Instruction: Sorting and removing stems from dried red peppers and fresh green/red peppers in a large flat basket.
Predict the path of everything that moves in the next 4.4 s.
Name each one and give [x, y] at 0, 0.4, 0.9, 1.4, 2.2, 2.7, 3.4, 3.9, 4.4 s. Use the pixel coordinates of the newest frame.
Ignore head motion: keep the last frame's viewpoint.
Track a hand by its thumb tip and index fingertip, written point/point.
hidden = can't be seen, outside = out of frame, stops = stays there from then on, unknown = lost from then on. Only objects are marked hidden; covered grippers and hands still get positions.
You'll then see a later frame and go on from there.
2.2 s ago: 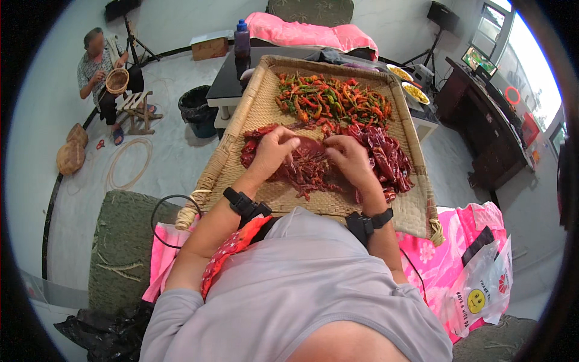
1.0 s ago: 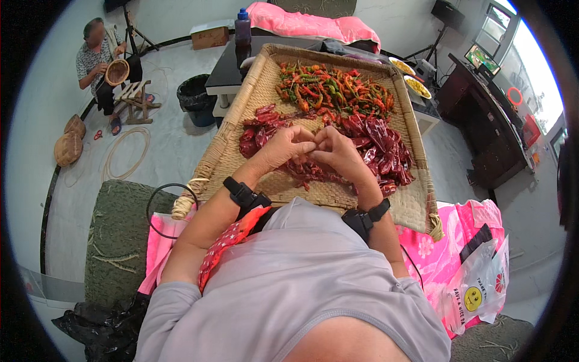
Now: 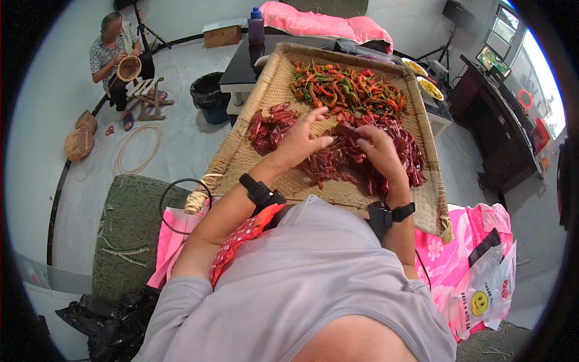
dried red pepper: [348, 131] [295, 122] hidden hidden hidden hidden hidden hidden hidden
dried red pepper: hidden [369, 128] [282, 108] hidden hidden hidden hidden hidden hidden
dried red pepper: hidden hidden [381, 143] [342, 139] [298, 112] hidden hidden hidden hidden
broad dried red pepper: hidden hidden hidden hidden hidden hidden [370, 144] [332, 131] [291, 119]
left hand: [325, 132]/[324, 116] [297, 118]/[294, 114] [287, 112]/[280, 94] [341, 149]/[338, 134] [298, 117]/[294, 108] [304, 125]/[308, 115] [329, 148]/[331, 137] [320, 133]/[319, 127] [297, 120]/[289, 107]
right hand: [362, 141]/[361, 131] [377, 137]/[379, 131] [379, 147]/[391, 138] [348, 138]/[346, 135] [371, 148]/[378, 137] [365, 152]/[373, 139] [373, 140]/[374, 136] [352, 142]/[353, 137] [354, 163]/[355, 152]

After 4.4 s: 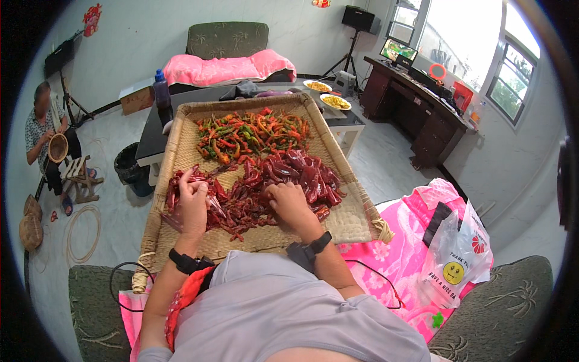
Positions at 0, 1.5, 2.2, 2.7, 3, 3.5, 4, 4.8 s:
dried red pepper: hidden hidden [275, 191] [240, 194] [226, 188] hidden hidden hidden
dried red pepper: hidden hidden hidden hidden hidden [245, 206] [195, 185] hidden
dried red pepper: hidden hidden hidden hidden hidden hidden [261, 176] [239, 175]
left hand: [204, 183]/[195, 172] [219, 192]/[218, 186] [230, 199]/[232, 193] [241, 198]/[240, 191] [223, 188]/[221, 185] [250, 209]/[249, 203] [205, 183]/[189, 174] [227, 191]/[225, 184]
right hand: [270, 204]/[269, 193] [275, 196]/[277, 192] [276, 196]/[277, 189] [252, 198]/[251, 190] [252, 199]/[251, 192] [251, 196]/[252, 196] [265, 187]/[263, 173] [251, 177]/[248, 172]

